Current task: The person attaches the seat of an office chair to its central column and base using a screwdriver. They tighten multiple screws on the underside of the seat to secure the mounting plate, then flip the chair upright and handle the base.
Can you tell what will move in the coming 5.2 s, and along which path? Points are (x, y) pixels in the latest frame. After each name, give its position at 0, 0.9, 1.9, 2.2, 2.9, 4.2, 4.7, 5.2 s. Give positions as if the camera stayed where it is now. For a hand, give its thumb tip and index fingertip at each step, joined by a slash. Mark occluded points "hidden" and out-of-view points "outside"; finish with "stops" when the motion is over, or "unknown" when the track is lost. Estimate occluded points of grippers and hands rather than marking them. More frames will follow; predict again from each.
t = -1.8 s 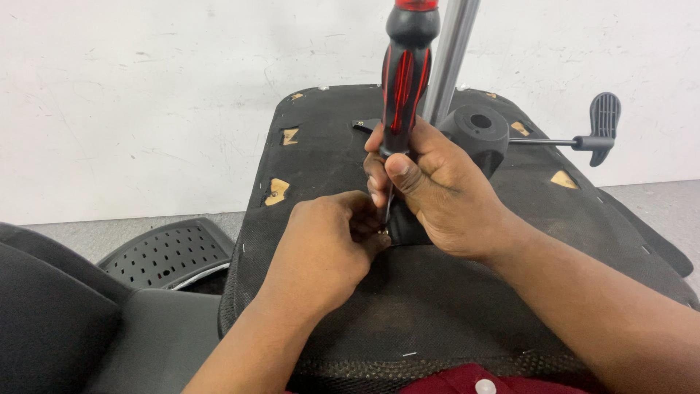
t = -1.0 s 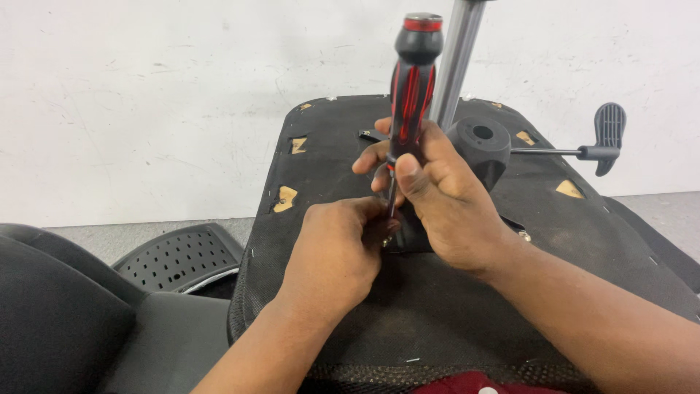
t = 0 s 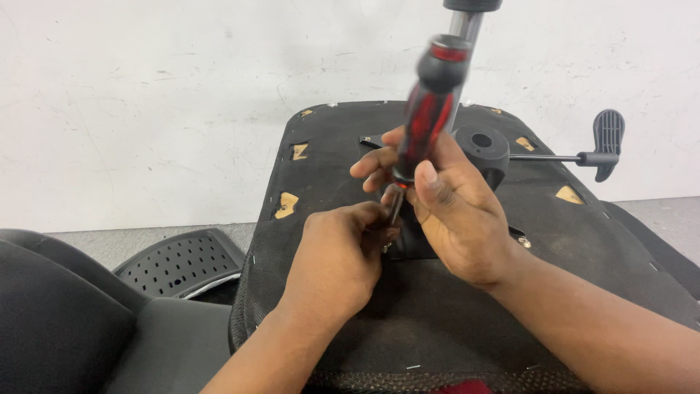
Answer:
red and black screwdriver: (422, 134) (415, 134) (404, 135) (407, 144) (390, 147) (404, 136) stops
left hand: (386, 227)/(393, 224) (390, 234)/(395, 229) (398, 242)/(395, 230) (396, 236)/(392, 239) (397, 224)/(395, 220) (397, 228)/(385, 224) (408, 228)/(392, 213) (393, 226)/(395, 218)
right hand: (429, 167)/(387, 137) (409, 174)/(387, 151) (388, 185)/(382, 165) (379, 199)/(383, 160) (382, 197)/(387, 168) (387, 187)/(390, 163) (389, 179)/(380, 164) (395, 171)/(376, 162)

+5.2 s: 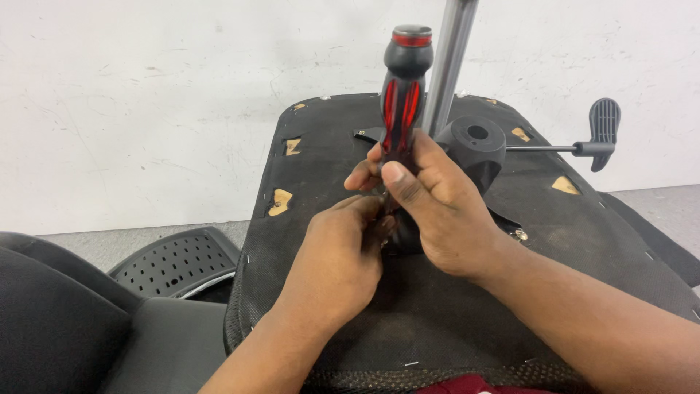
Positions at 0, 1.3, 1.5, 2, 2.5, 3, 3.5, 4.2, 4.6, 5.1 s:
red and black screwdriver: (401, 125) (388, 131) (401, 139) (396, 133) (393, 145) (409, 147) (370, 153) (408, 144) stops
left hand: (389, 221)/(390, 212) (384, 219)/(386, 210) (396, 222)/(382, 214) (383, 222)/(395, 204) (385, 227)/(393, 218) (389, 236)/(392, 221) (387, 229)/(389, 226) (385, 234)/(394, 218) (390, 225)/(388, 222) (390, 222)/(384, 221)
right hand: (389, 165)/(370, 156) (395, 174)/(380, 151) (380, 188)/(394, 158) (402, 172)/(404, 161) (373, 196)/(366, 176) (377, 198)/(391, 150) (364, 207)/(367, 164) (386, 185)/(383, 150) (375, 194)/(383, 148) (372, 192)/(392, 148)

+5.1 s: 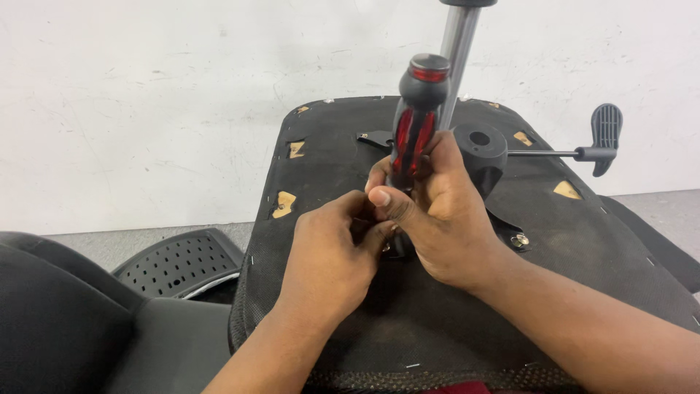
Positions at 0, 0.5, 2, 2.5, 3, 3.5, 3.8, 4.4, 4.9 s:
red and black screwdriver: (412, 142) (392, 138) (387, 138) (370, 136) (388, 140) (381, 140) (385, 140) (395, 140) (389, 140)
left hand: (392, 222)/(386, 221) (400, 225)/(388, 184) (381, 214)/(373, 208) (377, 215)/(378, 217) (386, 217)/(381, 216) (390, 218)/(386, 222) (390, 227)/(390, 203) (396, 224)/(385, 223) (389, 227)/(381, 229)
right hand: (375, 192)/(395, 148) (379, 189)/(380, 152) (377, 200)/(377, 159) (388, 181)/(384, 157) (375, 201)/(368, 164) (383, 187)/(380, 168) (371, 192)/(395, 177) (384, 176)/(370, 165) (367, 182)/(377, 168)

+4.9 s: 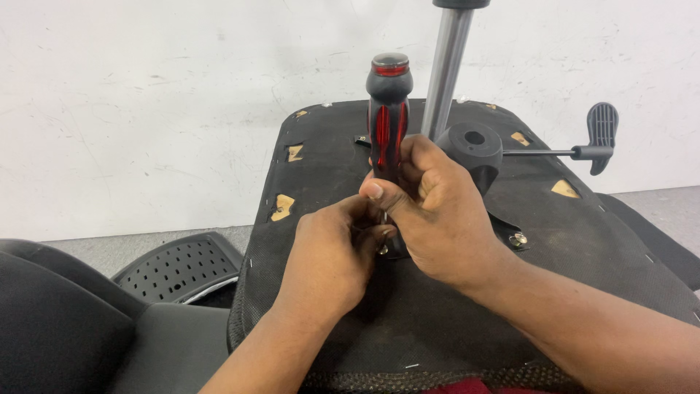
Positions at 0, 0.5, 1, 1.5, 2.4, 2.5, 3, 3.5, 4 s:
left hand: (388, 229)/(381, 231) (395, 229)/(381, 231) (395, 228)/(383, 215) (393, 226)/(388, 214) (393, 233)/(383, 222) (392, 234)/(383, 225) (389, 235)/(386, 217) (389, 230)/(388, 216) (392, 234)/(381, 232)
right hand: (364, 184)/(374, 171) (386, 178)/(373, 155) (375, 178)/(373, 167) (372, 183)/(377, 159) (375, 187)/(369, 161) (371, 192)/(369, 163) (364, 198)/(368, 170) (372, 192)/(374, 157) (373, 193)/(364, 164)

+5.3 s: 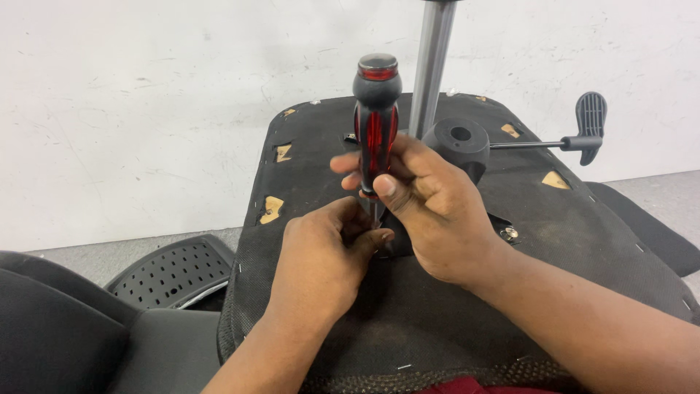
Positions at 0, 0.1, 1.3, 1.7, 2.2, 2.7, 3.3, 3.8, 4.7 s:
red and black screwdriver: (375, 140) (368, 142) (364, 146) (365, 145) (367, 141) (371, 144) (370, 144) (482, 126) (638, 115)
left hand: (389, 234)/(370, 236) (386, 237)/(367, 239) (375, 232)/(378, 224) (381, 233)/(374, 225) (376, 229)/(372, 221) (384, 231)/(370, 229) (382, 231)/(373, 228) (416, 244)/(386, 223) (510, 235)/(516, 212)
right hand: (378, 182)/(357, 152) (366, 186)/(355, 163) (368, 189)/(348, 171) (358, 195)/(353, 164) (353, 199)/(362, 164) (360, 187)/(351, 165) (355, 187)/(355, 176) (456, 173)/(439, 142) (631, 121)/(608, 114)

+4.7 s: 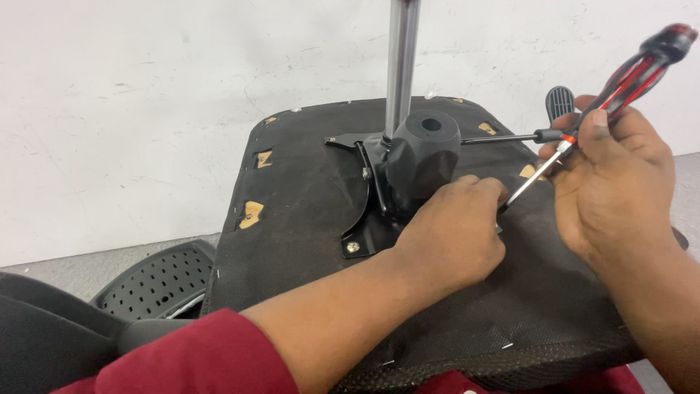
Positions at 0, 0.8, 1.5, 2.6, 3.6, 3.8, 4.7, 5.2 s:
red and black screwdriver: (607, 105) (583, 103) (575, 105) (569, 104) (568, 102) (564, 103) (554, 103) (559, 105)
left hand: (490, 228)/(496, 206) (481, 227)/(497, 203) (493, 215)/(512, 185) (500, 207)/(503, 184) (504, 208)/(500, 202) (499, 217)/(496, 202) (499, 218)/(489, 203) (501, 217)/(498, 199)
right hand: (601, 111)/(579, 105) (563, 124)/(557, 111) (521, 139)/(551, 116) (566, 121)/(554, 114) (544, 136)/(536, 110) (526, 140)/(545, 114) (549, 139)/(536, 113) (562, 136)/(542, 112)

